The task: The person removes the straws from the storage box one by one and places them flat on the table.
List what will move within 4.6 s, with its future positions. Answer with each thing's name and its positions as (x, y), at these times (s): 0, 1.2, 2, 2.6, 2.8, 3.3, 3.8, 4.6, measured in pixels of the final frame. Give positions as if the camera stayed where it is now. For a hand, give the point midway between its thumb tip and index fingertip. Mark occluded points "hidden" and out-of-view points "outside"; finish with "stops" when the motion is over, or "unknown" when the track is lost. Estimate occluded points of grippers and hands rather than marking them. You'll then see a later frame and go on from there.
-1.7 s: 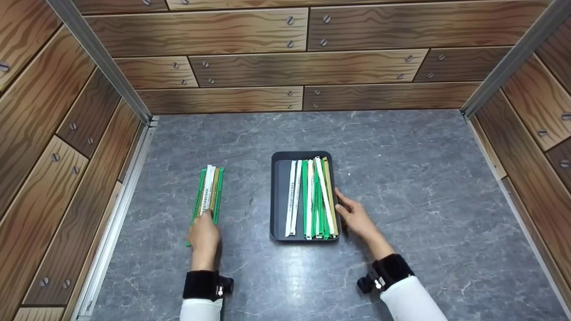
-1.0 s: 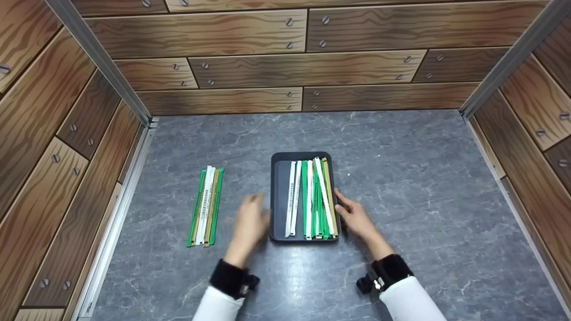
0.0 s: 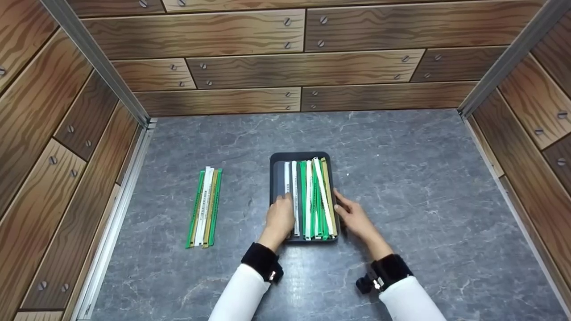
white paper-wrapped straw: (287, 185) (261, 171) (204, 192) (205, 193) (206, 193) (206, 203) stops
left hand: (298, 207) (268, 191) (213, 212) (214, 214) (213, 214) (231, 200) (293, 203) (305, 213)

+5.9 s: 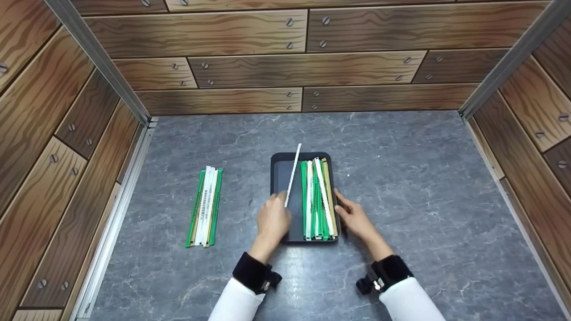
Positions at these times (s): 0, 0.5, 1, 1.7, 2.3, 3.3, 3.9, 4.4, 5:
white paper-wrapped straw: (292, 178) (247, 174) (197, 188) (191, 202) (194, 201) (191, 207) stops
green paper-wrapped straw: hidden hidden hidden hidden hidden (305, 200) (304, 194) (294, 192) (286, 191)
left hand: (292, 203) (252, 201) (206, 212) (198, 223) (202, 221) (301, 213) (321, 220) (305, 221) (298, 219)

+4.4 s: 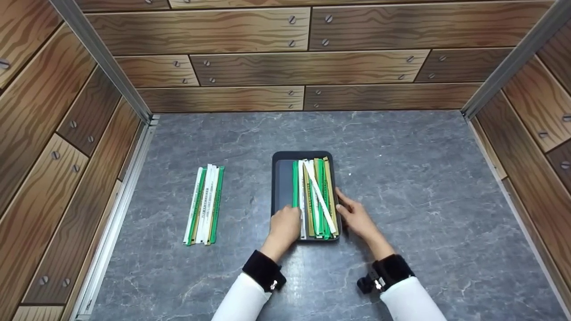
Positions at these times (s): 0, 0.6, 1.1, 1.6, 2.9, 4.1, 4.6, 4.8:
green paper-wrapped straw: (295, 191) (287, 189) (289, 183) (257, 177) (188, 198) stops
green paper-wrapped straw: (296, 191) (288, 191) (286, 196) stops
left hand: (306, 219) (299, 218) (295, 209) (263, 204) (194, 223) (225, 203) (290, 197) (303, 203)

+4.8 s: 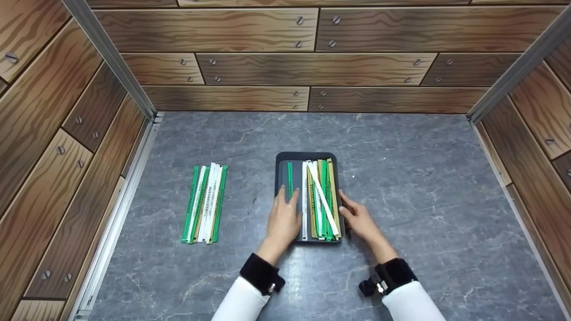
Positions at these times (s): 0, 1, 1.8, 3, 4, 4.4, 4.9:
green paper-wrapped straw: (291, 189) (298, 192) (294, 182) (204, 184) (195, 196) (191, 204) (191, 204)
left hand: (306, 204) (305, 210) (296, 207) (212, 203) (200, 211) (210, 205) (288, 201)

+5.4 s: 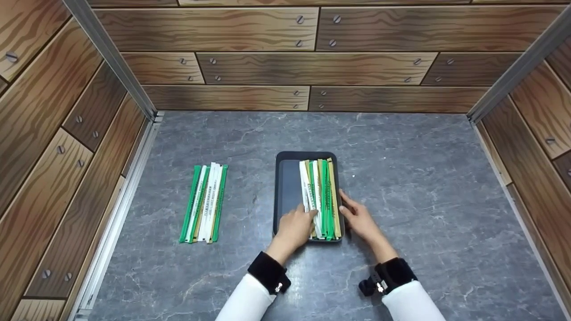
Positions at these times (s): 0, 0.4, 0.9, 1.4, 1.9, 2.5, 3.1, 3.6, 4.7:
white paper-wrapped straw: (305, 194) (303, 190) (297, 190) (297, 187) (295, 185) (267, 166) (208, 186) (190, 199) (195, 193)
left hand: (323, 220) (310, 218) (304, 217) (303, 216) (297, 214) (273, 196) (214, 214) (197, 226) (210, 211)

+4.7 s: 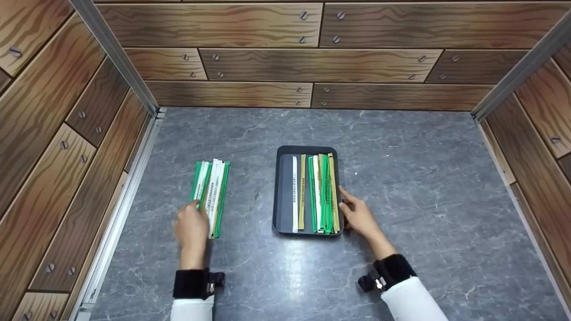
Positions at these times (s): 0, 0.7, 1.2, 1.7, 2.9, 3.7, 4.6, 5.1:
white paper-wrapped straw: (294, 194) (294, 194) (295, 183) (297, 182) (222, 162) (202, 183) (198, 194) (196, 200)
left hand: (212, 208) (295, 196) (303, 198) (302, 201) (234, 184) (211, 204) (206, 208) (244, 193)

